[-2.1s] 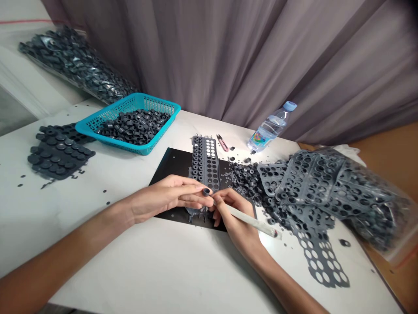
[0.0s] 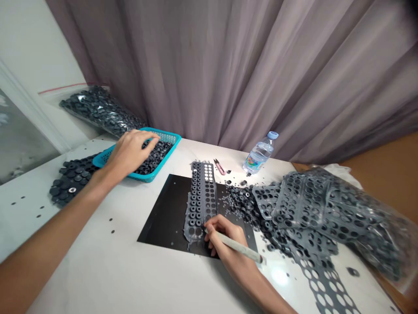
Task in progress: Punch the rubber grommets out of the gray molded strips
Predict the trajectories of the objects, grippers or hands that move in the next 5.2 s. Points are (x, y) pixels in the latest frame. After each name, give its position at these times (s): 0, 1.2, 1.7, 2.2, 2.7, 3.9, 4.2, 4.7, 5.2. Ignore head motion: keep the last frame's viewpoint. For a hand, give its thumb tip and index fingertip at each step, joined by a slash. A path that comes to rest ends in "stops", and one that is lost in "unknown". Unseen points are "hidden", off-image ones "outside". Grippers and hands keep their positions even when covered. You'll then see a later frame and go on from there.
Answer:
white pen-shaped craft knife: (236, 246) (235, 239) (239, 239) (238, 240) (238, 240) (233, 244) (235, 238) stops
black rubber grommet: hidden hidden hidden hidden hidden hidden (181, 183) (200, 208) (202, 210)
left hand: (159, 140)/(161, 139) (201, 227)/(204, 228) (162, 163)/(160, 160) (141, 156)/(143, 150) (177, 185)/(177, 185) (197, 212)/(196, 216) (181, 181)/(182, 182) (197, 204)/(204, 204) (199, 207)/(206, 209)

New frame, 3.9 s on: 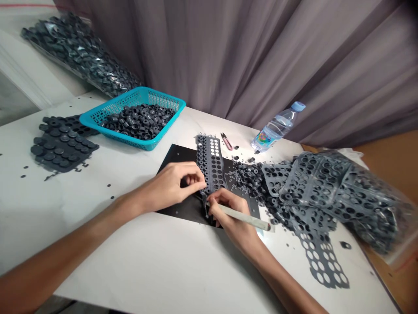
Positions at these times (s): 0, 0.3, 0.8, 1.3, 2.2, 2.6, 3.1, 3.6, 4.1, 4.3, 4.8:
white pen-shaped craft knife: (242, 217) (245, 211) (246, 213) (246, 212) (249, 210) (246, 215) (248, 216) (247, 216) (246, 218) (253, 214) (251, 215)
black rubber grommet: hidden (189, 151) (209, 180) (212, 182) hidden hidden hidden hidden hidden hidden hidden
black rubber grommet: hidden hidden hidden hidden hidden hidden (208, 199) (208, 200) (195, 160) (203, 171) (210, 186)
left hand: (206, 183)/(204, 188) (190, 149)/(190, 151) (207, 176)/(212, 176) (210, 179)/(216, 181) (207, 192)/(211, 192) (204, 199)/(209, 196) (204, 202)/(208, 201) (204, 204)/(207, 203) (195, 156)/(196, 157) (200, 168)/(204, 167) (214, 188)/(219, 180)
right hand: (210, 201)/(210, 207) (216, 194)/(214, 200) (216, 191)/(216, 200) (216, 192)/(215, 201) (223, 192)/(222, 195) (217, 199)/(216, 203) (217, 200)/(215, 205) (215, 199)/(214, 205) (217, 201)/(216, 206) (222, 192)/(219, 198) (222, 193)/(219, 201)

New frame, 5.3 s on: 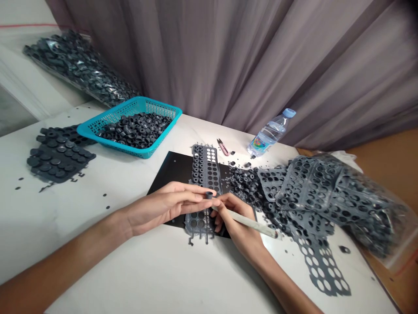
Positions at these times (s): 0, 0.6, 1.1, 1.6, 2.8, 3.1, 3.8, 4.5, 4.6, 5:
white pen-shaped craft knife: (247, 222) (243, 221) (244, 223) (235, 220) (237, 227) (238, 222) stops
left hand: (204, 195)/(213, 192) (136, 107)/(144, 100) (189, 187)/(195, 189) (191, 205)/(197, 206) (199, 202)/(197, 207) (198, 203)/(201, 204) (197, 208)/(201, 207) stops
right hand: (215, 199)/(215, 208) (215, 199)/(214, 207) (215, 201)/(213, 206) (207, 204)/(205, 211) (205, 208)/(205, 216) (207, 206)/(206, 212) stops

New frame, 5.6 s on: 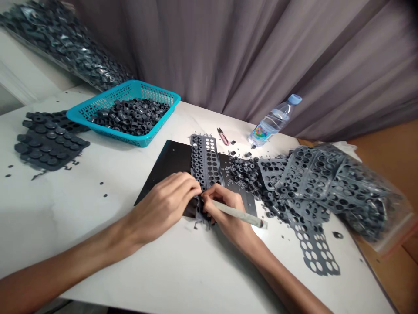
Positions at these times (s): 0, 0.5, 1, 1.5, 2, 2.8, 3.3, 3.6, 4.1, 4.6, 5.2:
white pen-shaped craft knife: (236, 213) (246, 211) (244, 218) (241, 218) (242, 218) (240, 223) (272, 235) (227, 218) (208, 177) (214, 203) (247, 237)
gray molded grommet strip: (206, 175) (205, 175) (205, 175) (205, 175) (205, 175) (205, 175) (214, 182) (201, 182) (170, 167) (164, 173) (166, 199)
black rubber grommet: (195, 184) (192, 172) (199, 181) (200, 183) (200, 183) hidden hidden hidden hidden hidden hidden
left hand: (196, 188)/(199, 194) (189, 168)/(194, 168) (194, 176)/(202, 178) (198, 182)/(207, 180) (197, 181)/(207, 179) (229, 161)/(234, 157) (213, 183)/(199, 157) (198, 180)/(193, 152) (171, 174)/(185, 155) (175, 164)/(175, 157) (176, 178)/(161, 170)
right hand: (204, 199)/(205, 205) (216, 187)/(215, 192) (211, 197)/(211, 206) (208, 199)/(209, 207) (209, 198)/(209, 206) (203, 207)/(202, 212) (238, 194)/(229, 201) (227, 191)/(222, 184) (215, 167)/(205, 154) (213, 176)/(210, 180) (230, 207)/(226, 211)

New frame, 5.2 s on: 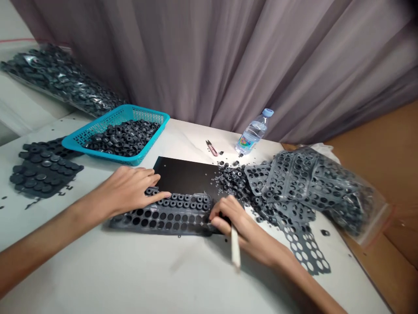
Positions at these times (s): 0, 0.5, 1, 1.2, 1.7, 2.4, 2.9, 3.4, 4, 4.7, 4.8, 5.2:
white pen-shaped craft knife: (234, 243) (257, 201) (242, 203) (240, 203) (236, 204) (235, 204) (239, 204) (243, 204) (242, 206) (243, 211) stops
gray molded grommet strip: (157, 215) (154, 211) (152, 206) stops
black rubber grommet: hidden hidden hidden hidden hidden (207, 198) (196, 177) (203, 187) (203, 185) hidden hidden hidden
right hand: (218, 216)/(216, 220) (229, 188)/(229, 195) (214, 195)/(215, 199) (213, 196)/(213, 199) (212, 197)/(211, 201) (211, 199)/(212, 202) (214, 196)/(213, 199) (216, 191)/(216, 197) (216, 193)/(215, 198) (216, 202)/(214, 205) (215, 204)/(213, 208) (213, 202)/(211, 207)

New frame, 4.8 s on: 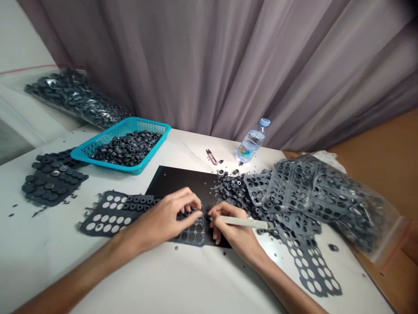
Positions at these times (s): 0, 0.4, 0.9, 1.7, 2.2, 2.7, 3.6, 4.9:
white pen-shaped craft knife: (241, 222) (238, 222) (235, 224) (245, 220) (242, 221) (239, 223) (232, 217) (232, 218)
black rubber grommet: hidden hidden (204, 216) (201, 206) (199, 203) (146, 127) hidden hidden
left hand: (199, 207)/(200, 208) (198, 217)/(205, 214) (202, 218)/(207, 219) (199, 203)/(205, 201) (196, 201)/(206, 202) (149, 129)/(156, 130) (196, 206)/(203, 208) (198, 201)/(199, 207)
right hand: (212, 215)/(211, 218) (210, 213)/(209, 218) (209, 216)/(208, 220) (215, 204)/(215, 210) (214, 205)/(214, 213) (213, 207)/(211, 210) (207, 209)/(208, 211) (207, 210)/(207, 213)

